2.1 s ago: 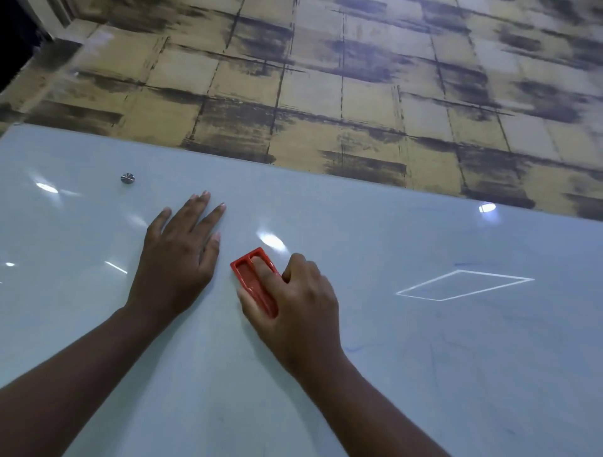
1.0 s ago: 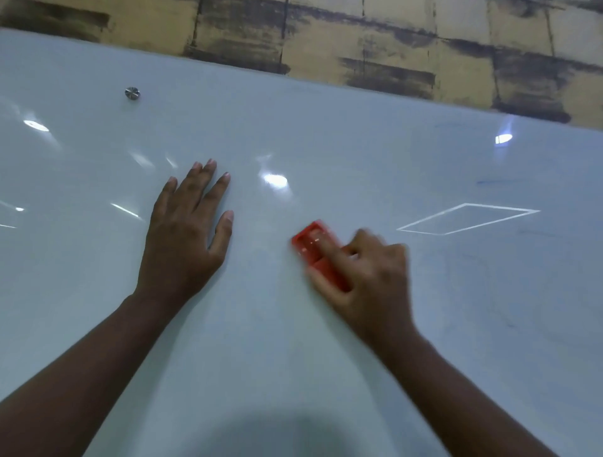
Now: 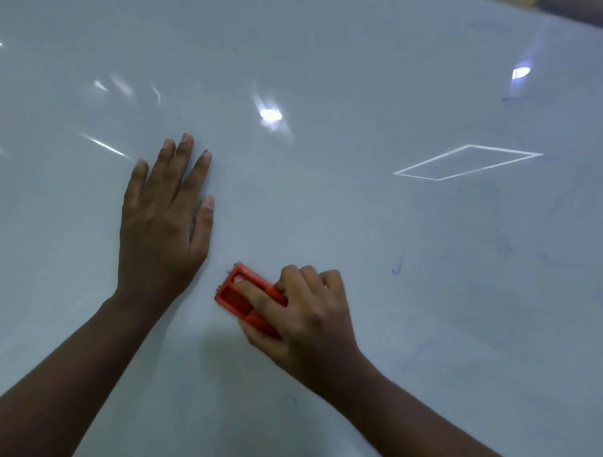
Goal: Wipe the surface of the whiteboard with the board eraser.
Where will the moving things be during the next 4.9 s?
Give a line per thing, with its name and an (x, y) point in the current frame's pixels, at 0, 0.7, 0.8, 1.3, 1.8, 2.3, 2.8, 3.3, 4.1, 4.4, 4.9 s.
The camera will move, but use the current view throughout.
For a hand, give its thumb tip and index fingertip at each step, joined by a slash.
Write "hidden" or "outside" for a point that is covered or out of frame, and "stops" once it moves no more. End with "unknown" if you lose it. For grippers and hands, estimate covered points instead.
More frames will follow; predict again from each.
red board eraser: (253, 302) (383, 278) (302, 307) (296, 357) (343, 386) outside outside outside outside outside outside
left hand: (200, 196)/(193, 148) (197, 234)/(186, 188) (196, 237)/(185, 190) (200, 299)/(188, 255) (200, 344)/(187, 303) (196, 391)/(182, 349) (190, 423)/(175, 382) (192, 438)/(175, 396) outside outside outside
right hand: (247, 314)/(248, 277) (358, 275)/(380, 247) (291, 318)/(307, 282) (295, 363)/(306, 327) (326, 399)/(347, 358) outside outside/(428, 444) outside outside outside outside

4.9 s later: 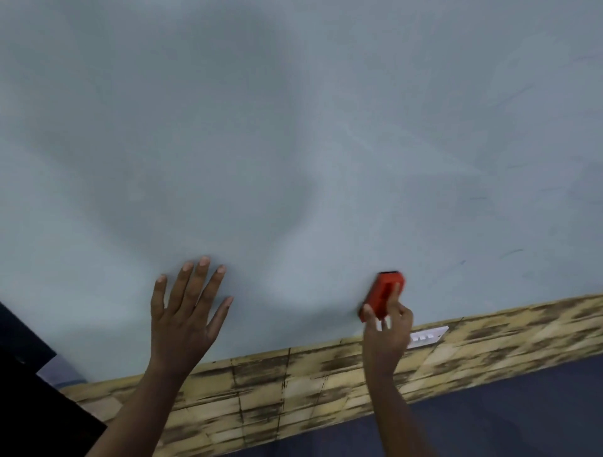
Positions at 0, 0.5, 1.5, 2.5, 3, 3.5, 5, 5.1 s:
red board eraser: (383, 296) (320, 314) (224, 323) (415, 312) (422, 282) (471, 300) (466, 262) (470, 254)
left hand: (222, 296)/(209, 266) (186, 324)/(158, 294) (166, 343)/(152, 313) (325, 294)/(340, 266) (406, 261)/(411, 231) (406, 233)/(419, 204) (413, 239)/(414, 210) (413, 235)/(413, 205)
right hand: (371, 310)/(401, 291) (307, 320)/(326, 310) (228, 342)/(228, 310) (421, 307)/(429, 308) (416, 296)/(440, 269) (478, 295)/(481, 294) (460, 270)/(467, 253) (462, 264)/(477, 243)

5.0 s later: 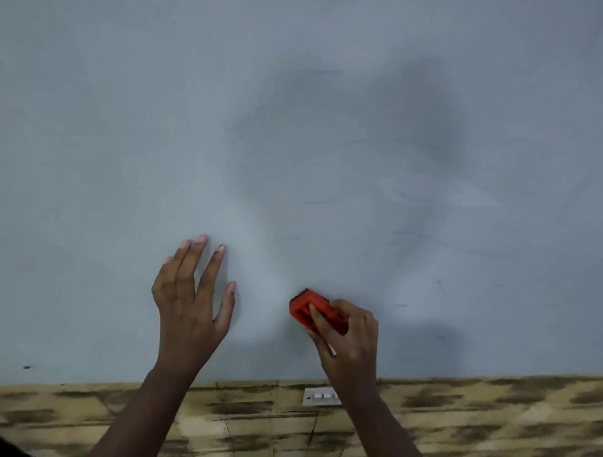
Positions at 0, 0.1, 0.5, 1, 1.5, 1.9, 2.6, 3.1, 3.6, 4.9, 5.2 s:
red board eraser: (318, 313) (312, 304) (337, 202) (288, 246) (265, 231) (286, 121) (257, 152) (293, 76) (375, 56) (202, 90) outside
left hand: (224, 279)/(209, 246) (217, 275)/(203, 241) (192, 230)/(181, 192) (187, 169)/(152, 111) (190, 173)/(155, 114) (188, 174)/(157, 116) (170, 171)/(149, 121) (172, 170)/(152, 121) (100, 73)/outside outside outside
right hand: (313, 322)/(316, 302) (310, 315)/(313, 291) (335, 218)/(356, 187) (289, 246)/(277, 223) (276, 234)/(254, 213) (293, 135)/(291, 90) (275, 147)/(254, 116) (295, 103)/(293, 50) (362, 82)/(384, 33) (201, 119)/(173, 75) outside

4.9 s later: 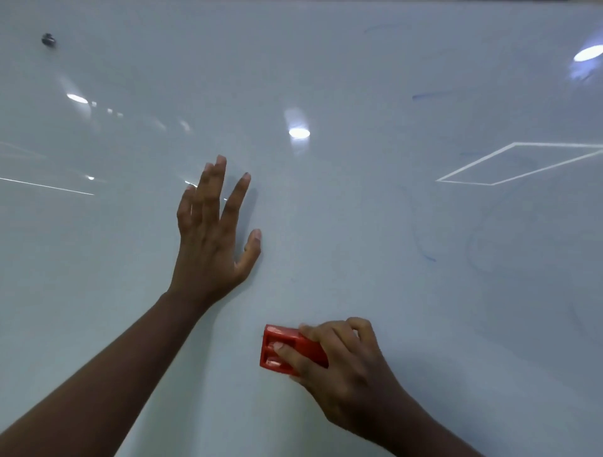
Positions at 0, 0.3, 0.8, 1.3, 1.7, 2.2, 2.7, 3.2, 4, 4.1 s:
red board eraser: (300, 351) (374, 227) (306, 323) (373, 176) (320, 246) (496, 95) (359, 109) (466, 25) (532, 17) (538, 16)
left hand: (252, 226)/(235, 174) (250, 228)/(238, 178) (250, 228)/(237, 178) (251, 227)/(239, 179) (264, 158)/(253, 104) (283, 128)/(270, 76) (298, 108)/(283, 62) (320, 98)/(316, 50) (317, 99)/(302, 54) (318, 101)/(302, 58)
right hand: (295, 370)/(284, 343) (373, 232)/(382, 199) (302, 340)/(292, 309) (360, 193)/(365, 157) (322, 252)/(313, 220) (484, 100)/(513, 60) (359, 121)/(361, 77) (453, 32)/outside (521, 21)/outside (528, 20)/outside

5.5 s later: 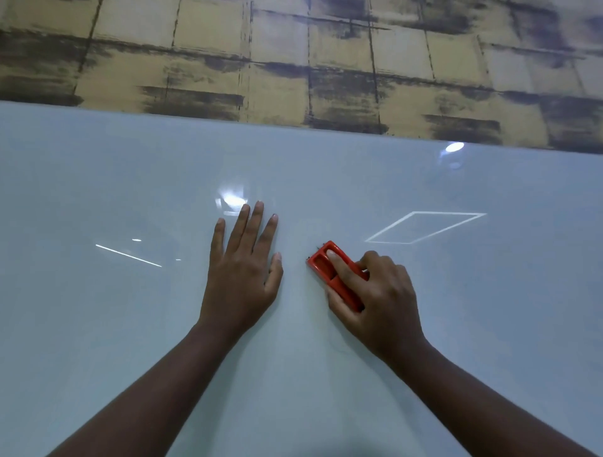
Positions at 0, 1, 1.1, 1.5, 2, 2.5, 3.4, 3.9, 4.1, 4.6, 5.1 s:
red board eraser: (338, 276) (328, 385) (348, 358) (395, 314) (383, 396) outside outside outside outside outside outside
left hand: (272, 255)/(267, 215) (271, 308)/(262, 264) (271, 316)/(261, 271) (269, 345)/(260, 301) (268, 405)/(258, 356) outside/(253, 429) outside outside outside outside outside
right hand: (337, 284)/(338, 251) (333, 399)/(325, 354) (352, 375)/(343, 333) (388, 323)/(396, 286) (398, 412)/(399, 360) outside outside outside outside outside outside

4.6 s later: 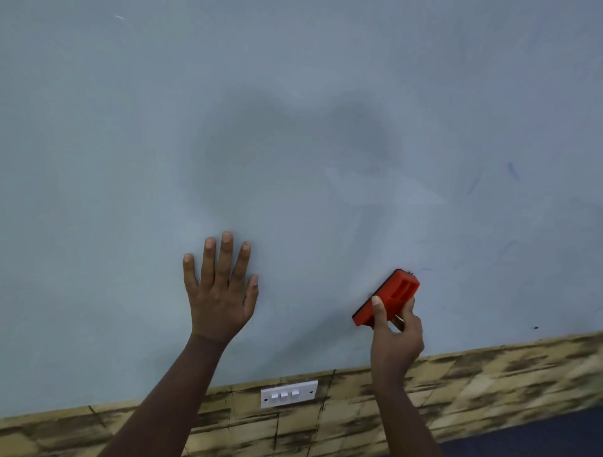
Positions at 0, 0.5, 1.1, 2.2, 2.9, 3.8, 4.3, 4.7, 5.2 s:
red board eraser: (387, 298) (296, 351) (371, 345) (374, 306) (422, 352) (471, 256) (430, 281) (412, 280) (490, 224)
left hand: (251, 272)/(238, 241) (251, 282)/(239, 253) (252, 302)/(238, 276) (303, 288)/(300, 261) (346, 267)/(348, 237) (357, 270)/(351, 249) (364, 236)/(368, 204) stops
right hand: (380, 301)/(411, 294) (293, 363)/(290, 333) (374, 342)/(391, 346) (377, 303)/(388, 309) (427, 347)/(425, 352) (455, 266)/(482, 251) (426, 294)/(444, 263) (405, 295)/(423, 262) (470, 237)/(501, 214)

